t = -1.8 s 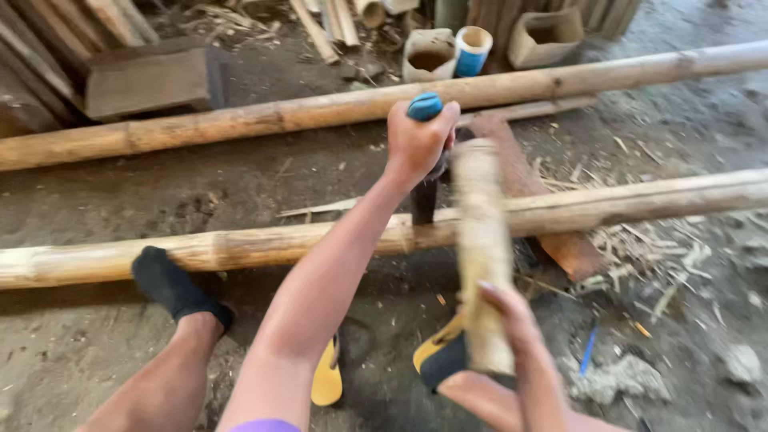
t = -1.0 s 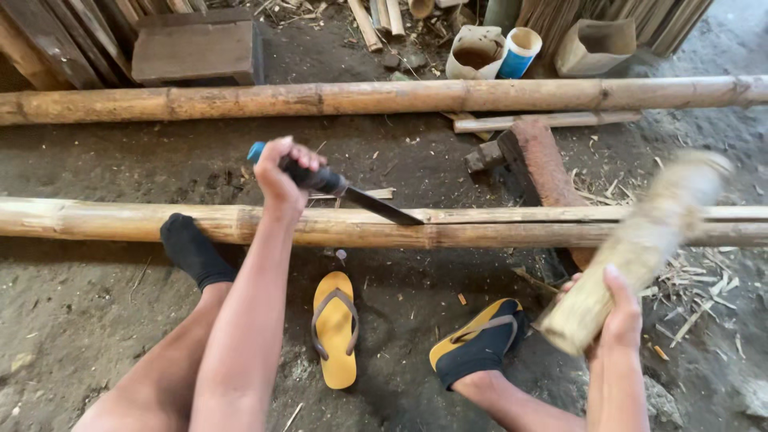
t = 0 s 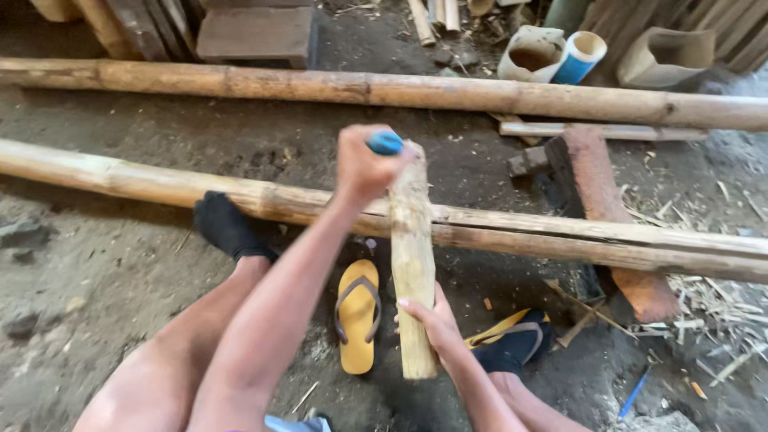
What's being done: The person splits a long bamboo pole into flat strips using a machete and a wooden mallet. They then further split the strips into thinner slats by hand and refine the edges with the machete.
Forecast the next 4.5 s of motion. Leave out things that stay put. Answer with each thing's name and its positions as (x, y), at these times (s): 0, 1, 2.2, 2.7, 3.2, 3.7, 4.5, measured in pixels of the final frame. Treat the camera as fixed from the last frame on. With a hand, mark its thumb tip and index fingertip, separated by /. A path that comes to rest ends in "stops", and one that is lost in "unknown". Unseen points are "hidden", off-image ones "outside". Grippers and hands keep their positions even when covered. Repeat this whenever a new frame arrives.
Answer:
machete with blue handle: (384, 156) (476, 191) (436, 173) (366, 161) (280, 177) (353, 198) (450, 134)
wooden club mallet: (412, 258) (559, 255) (455, 256) (396, 250) (458, 241) (440, 271) (496, 241)
long pale bamboo pole: (396, 221) (396, 221) (396, 221) (396, 221) (396, 221) (396, 221) (442, 216)
left hand: (415, 147)/(401, 163) (442, 150)/(442, 165) (463, 101)/(459, 109) (387, 107)/(381, 121) (255, 121)/(244, 131) (438, 160)/(425, 167) (456, 41)/(456, 53)
right hand: (407, 302)/(415, 284) (540, 286)/(546, 277) (447, 289)/(444, 285) (389, 282)/(405, 260) (409, 262)/(418, 254) (427, 313)/(439, 294) (478, 283)/(479, 271)

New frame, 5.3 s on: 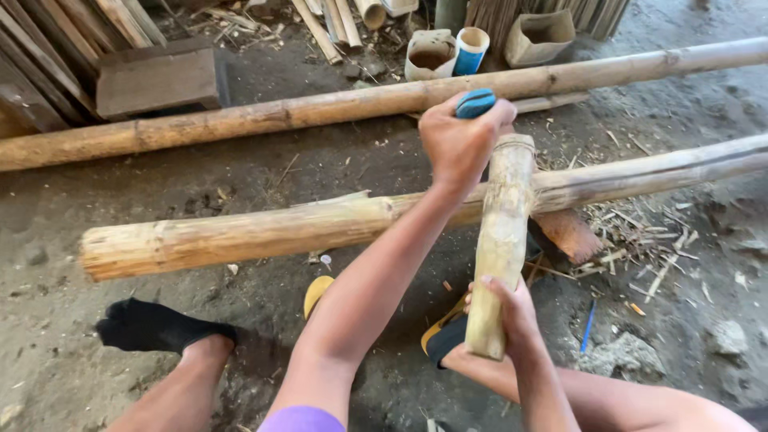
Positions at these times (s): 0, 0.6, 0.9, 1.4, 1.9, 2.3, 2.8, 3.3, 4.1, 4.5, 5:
machete with blue handle: (475, 120) (505, 95) (345, 159) (333, 161) (311, 148) (197, 170) (298, 196) (328, 146) (206, 160) (199, 163) (136, 164)
wooden club mallet: (502, 244) (478, 242) (654, 217) (503, 230) (349, 267) (338, 238) (366, 258) (434, 226) (319, 243) (293, 241) (305, 256)
long pale bamboo pole: (462, 206) (485, 197) (461, 197) (432, 202) (405, 204) (410, 204) (434, 196) (489, 178) (435, 186) (443, 184) (487, 197)
left hand: (494, 105)/(493, 109) (512, 73)/(510, 77) (300, 95)/(295, 112) (314, 111)/(317, 117) (344, 130)/(333, 140) (152, 114)/(145, 117) (357, 159)/(351, 163) (323, 93)/(322, 105) (195, 95)/(202, 109) (158, 104)/(163, 111) (174, 130)/(172, 151)
right hand: (487, 278)/(486, 267) (462, 282)/(464, 263) (632, 252)/(600, 248) (509, 281)/(494, 272) (366, 302)/(364, 280) (361, 249)/(361, 240) (383, 300)/(392, 273) (444, 223)/(429, 229) (349, 282)/(338, 278) (322, 254)/(327, 245) (362, 259)/(368, 253)

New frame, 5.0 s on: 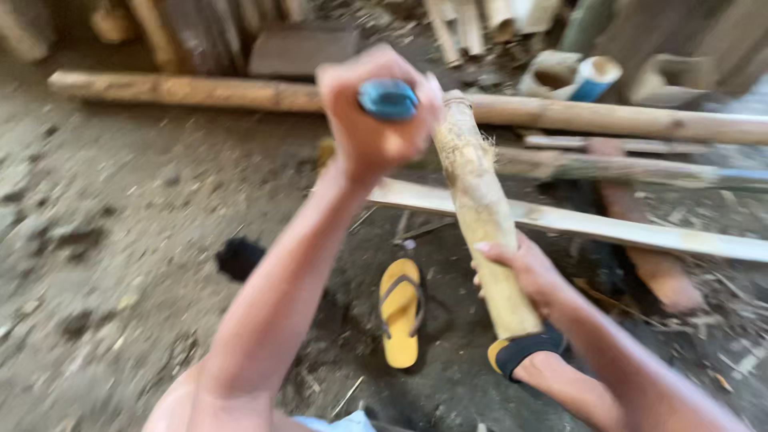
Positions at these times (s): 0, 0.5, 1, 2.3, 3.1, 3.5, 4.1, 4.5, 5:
machete with blue handle: (388, 102) outside (743, 424) (577, 217) (532, 257) (537, 266) (550, 277) (543, 263) (534, 267)
wooden club mallet: (482, 216) outside outside hidden (655, 368) stops
long pale bamboo pole: (552, 220) (552, 220) (552, 220) (552, 220) (640, 231) stops
left hand: (433, 80)/(417, 98) outside outside (447, 196)/(448, 205) (395, 210)/(412, 194) (397, 205)/(427, 186) (402, 211)/(433, 189) (397, 212)/(427, 194) (400, 206)/(429, 189)
right hand: (480, 244)/(478, 243) (701, 334)/(679, 343) outside (573, 256)/(587, 230) (538, 286)/(547, 267) (570, 298)/(569, 280) (568, 306)/(569, 279) (572, 300)/(570, 279) (551, 304)/(560, 278)

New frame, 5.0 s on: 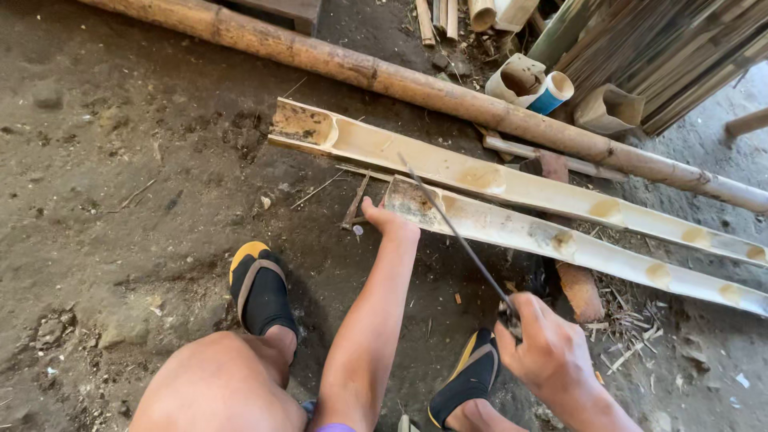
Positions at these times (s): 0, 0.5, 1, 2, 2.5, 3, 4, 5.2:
machete with blue handle: (494, 286) (502, 282) (539, 249) (524, 278) (525, 289) (549, 293) (526, 310) (582, 285)
long pale bamboo pole: (570, 246) (577, 252) (561, 250) (541, 236) (549, 238) stops
left hand: (358, 192)/(390, 177) (367, 197)/(396, 192) (360, 193)/(390, 191) (305, 177)/(313, 178) (372, 180)/(370, 180) (374, 182)/(371, 185) (360, 181)/(362, 176) (372, 190)/(368, 175)
right hand: (505, 325)/(517, 300) (520, 323)/(528, 307) (575, 281)/(563, 261) (536, 334)/(549, 313) (533, 329)/(543, 313) (562, 326)/(567, 317) (569, 322)/(566, 322) (593, 316)/(610, 299)

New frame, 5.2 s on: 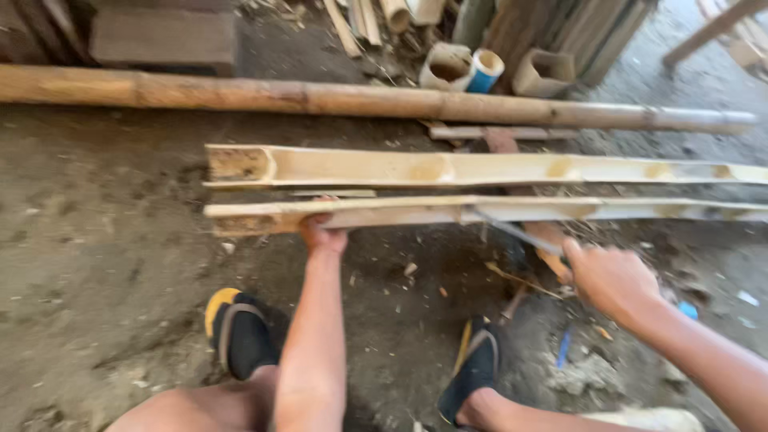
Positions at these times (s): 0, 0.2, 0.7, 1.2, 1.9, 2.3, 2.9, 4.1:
machete with blue handle: (546, 246) (480, 288) (530, 271) (544, 246) (519, 256) (457, 293) (465, 316) (532, 259)
long pale bamboo pole: (492, 210) (493, 210) (514, 204) (471, 202) (419, 199) (418, 198) (427, 208) (409, 199)
left hand: (326, 207)/(319, 193) (321, 209)/(311, 196) (321, 195)/(320, 188) (332, 203)/(319, 199) (294, 183)/(300, 192) (299, 183)/(303, 189) (251, 195)/(285, 174) (296, 182)/(309, 182)
right hand: (564, 274)/(576, 252) (529, 297)/(520, 282) (563, 303)/(566, 285) (569, 291)/(572, 273) (536, 281)/(534, 272) (501, 303)/(499, 293) (513, 314)/(510, 305) (558, 295)/(564, 278)

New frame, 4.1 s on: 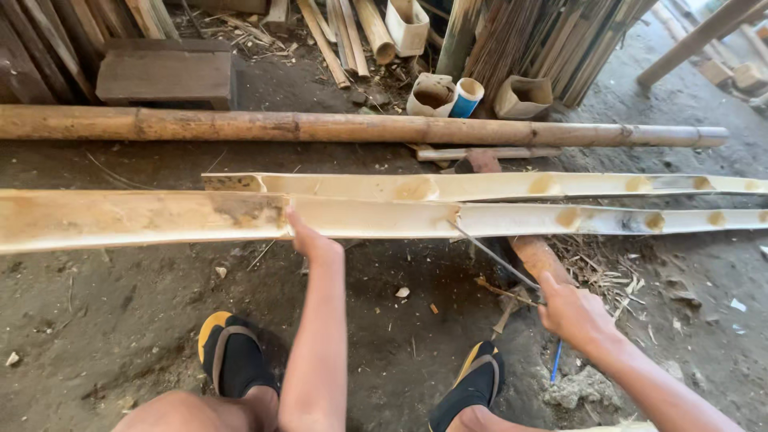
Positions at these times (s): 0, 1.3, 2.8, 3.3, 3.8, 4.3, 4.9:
machete with blue handle: (516, 272) (476, 277) (590, 271) (546, 256) (562, 263) (523, 263) (491, 282)
long pale bamboo pole: (396, 220) (386, 227) (383, 228) (385, 230) (382, 229) (405, 228) (374, 247)
left hand: (286, 207)/(300, 207) (277, 225)/(291, 225) (240, 221)/(261, 209) (248, 222)/(274, 216) (241, 217)/(270, 209) (413, 222)/(409, 225) (299, 245)/(300, 244)
right hand: (542, 307)/(547, 291) (512, 313)/(509, 298) (604, 276)/(604, 273) (570, 287)/(574, 272) (592, 288)/(594, 276) (540, 292)/(553, 274) (535, 321)/(528, 299)

